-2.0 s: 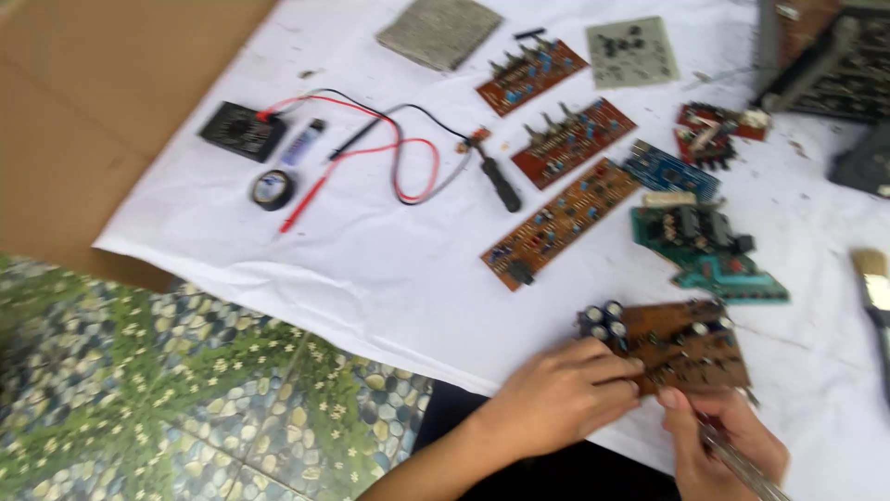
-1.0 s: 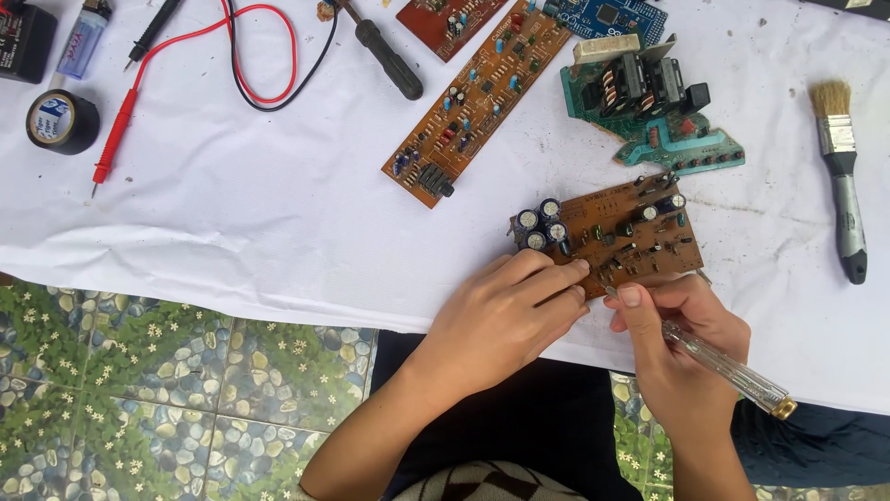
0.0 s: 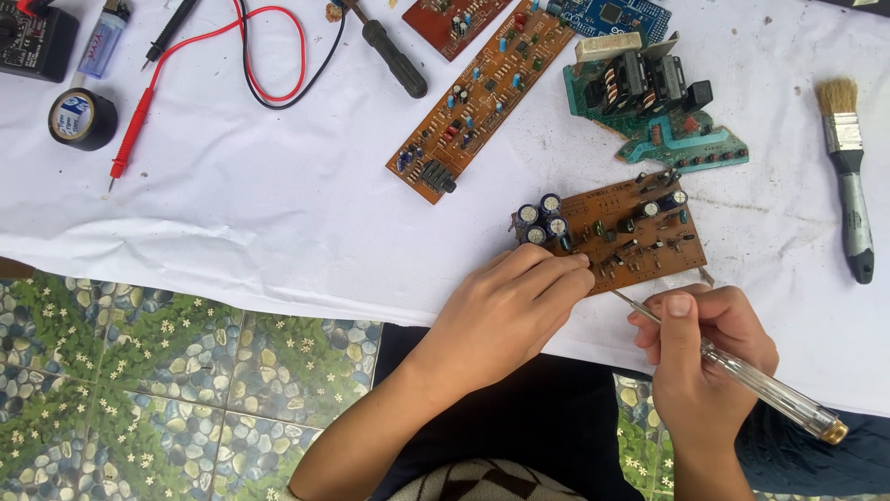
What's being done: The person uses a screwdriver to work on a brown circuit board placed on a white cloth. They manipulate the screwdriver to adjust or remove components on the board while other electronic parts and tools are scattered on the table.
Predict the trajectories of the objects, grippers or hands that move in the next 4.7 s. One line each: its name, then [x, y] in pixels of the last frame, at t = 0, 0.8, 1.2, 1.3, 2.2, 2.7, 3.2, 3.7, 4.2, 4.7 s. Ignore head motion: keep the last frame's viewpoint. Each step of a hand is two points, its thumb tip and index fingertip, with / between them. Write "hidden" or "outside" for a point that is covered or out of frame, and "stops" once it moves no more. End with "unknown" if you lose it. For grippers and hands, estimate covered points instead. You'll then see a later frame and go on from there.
clear-handled tester screwdriver: [731, 365] [704, 322] [685, 314] [685, 315] [682, 301] [680, 324] [670, 332] [660, 318] [661, 314] [660, 323]
brown circuit board with large capacitors: [610, 234] [621, 239] [618, 235] [616, 236] [618, 245] [610, 258] [610, 259] [609, 260] [607, 265] [598, 269]
left hand: [566, 284]/[576, 286] [599, 270]/[582, 297] [597, 269]/[587, 297] [596, 267]/[594, 294] [606, 276]/[598, 296] [572, 280]/[577, 306] [553, 279]/[561, 298] [555, 284]/[564, 304] [532, 293]/[557, 311] [543, 281]/[553, 288]
right hand: [676, 290]/[663, 318] [642, 298]/[679, 268] [628, 294]/[666, 255] [627, 292]/[665, 256] [621, 286]/[665, 248] [620, 307]/[667, 268] [624, 317]/[654, 290] [613, 319]/[646, 279] [615, 320]/[645, 277] [614, 326]/[644, 285]

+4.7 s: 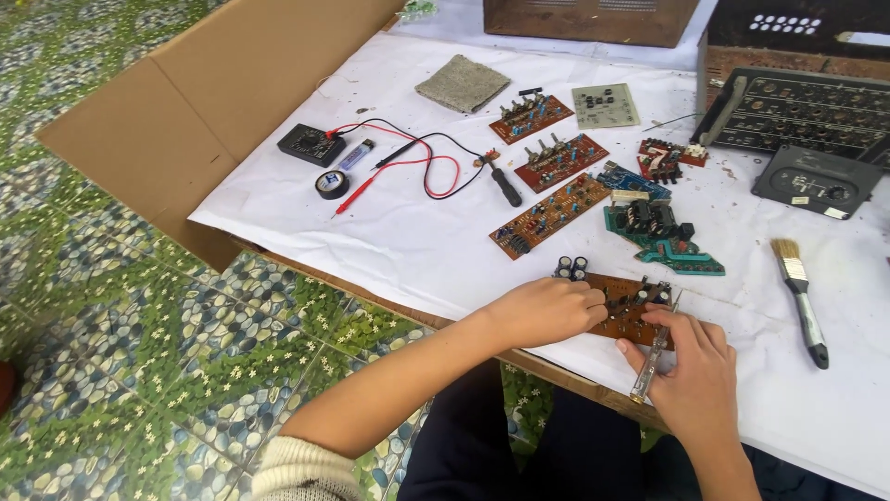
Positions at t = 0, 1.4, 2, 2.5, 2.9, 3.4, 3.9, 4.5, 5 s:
clear-handled tester screwdriver: [656, 347] [702, 370] [654, 357] [652, 352] [651, 350] [652, 344] [654, 347] stops
left hand: [576, 310]/[583, 316] [574, 308]/[586, 317] [588, 315]/[589, 323] [594, 304]/[593, 318] [599, 304]/[597, 314] [586, 307]/[592, 312] [581, 303]/[595, 307] [567, 300]/[586, 299] [581, 306]/[583, 325]
right hand: [623, 345]/[645, 319] [691, 331]/[665, 315] [623, 338]/[639, 315] [628, 342]/[639, 324] [643, 350]/[638, 319] [630, 336]/[637, 314] [627, 330]/[639, 313] stops

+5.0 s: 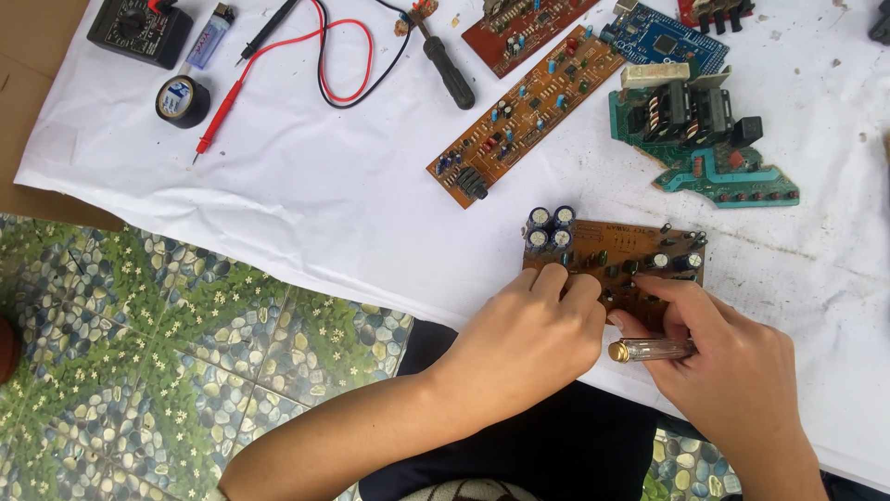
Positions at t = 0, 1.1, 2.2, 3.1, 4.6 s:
clear-handled tester screwdriver: [672, 348] [673, 348] [666, 320] [660, 312] [674, 325]
left hand: [561, 303]/[563, 333] [575, 321]/[569, 342] [601, 314]/[590, 329] stops
right hand: [622, 320]/[645, 291] [642, 324]/[646, 289] [622, 307]/[636, 267] [630, 305]/[641, 256] [625, 298]/[636, 270]

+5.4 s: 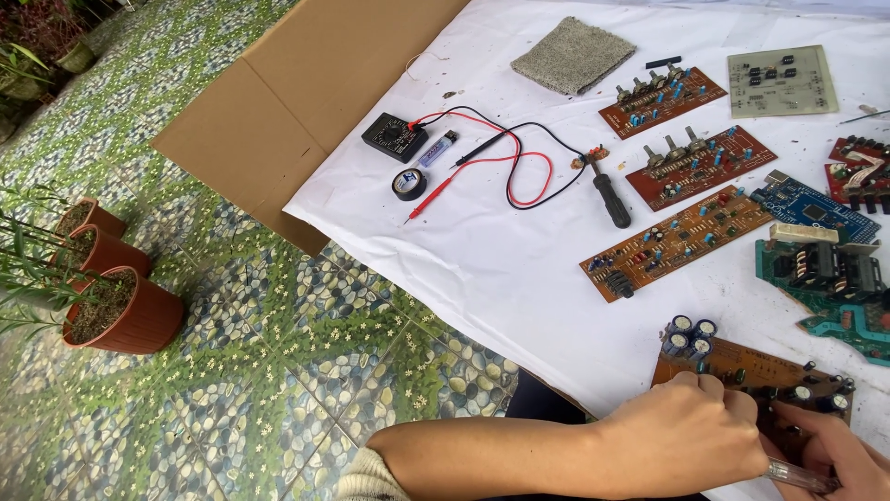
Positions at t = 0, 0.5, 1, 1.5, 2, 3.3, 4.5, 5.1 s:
left hand: [729, 427]/[711, 449] [738, 423]/[714, 448] [745, 426]/[711, 450] [698, 416]/[704, 437] [700, 411]/[701, 435] [711, 418]/[706, 440] [715, 415]/[704, 438] [710, 414]/[701, 433]
right hand: [755, 431]/[774, 413] [753, 428]/[775, 412] [767, 445]/[781, 414] [767, 445]/[786, 420] [761, 444]/[788, 421] [769, 448]/[788, 427] [766, 449]/[780, 422] [778, 458]/[782, 423]

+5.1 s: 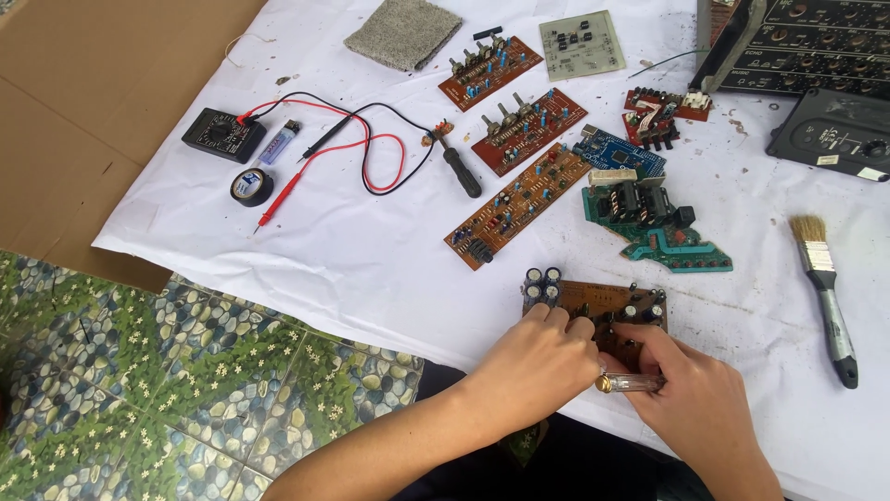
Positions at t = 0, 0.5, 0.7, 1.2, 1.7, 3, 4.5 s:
left hand: [569, 347]/[564, 365] [559, 353]/[561, 367] [545, 349]/[555, 365] [540, 351]/[548, 369] [541, 348]/[554, 363] [556, 343]/[561, 343] [548, 343]/[559, 354]
right hand: [624, 366]/[623, 337] [603, 362]/[617, 335] [602, 363]/[620, 340] [604, 361]/[624, 339] [607, 359]/[626, 336] [601, 361]/[619, 333] [605, 368]/[619, 338]

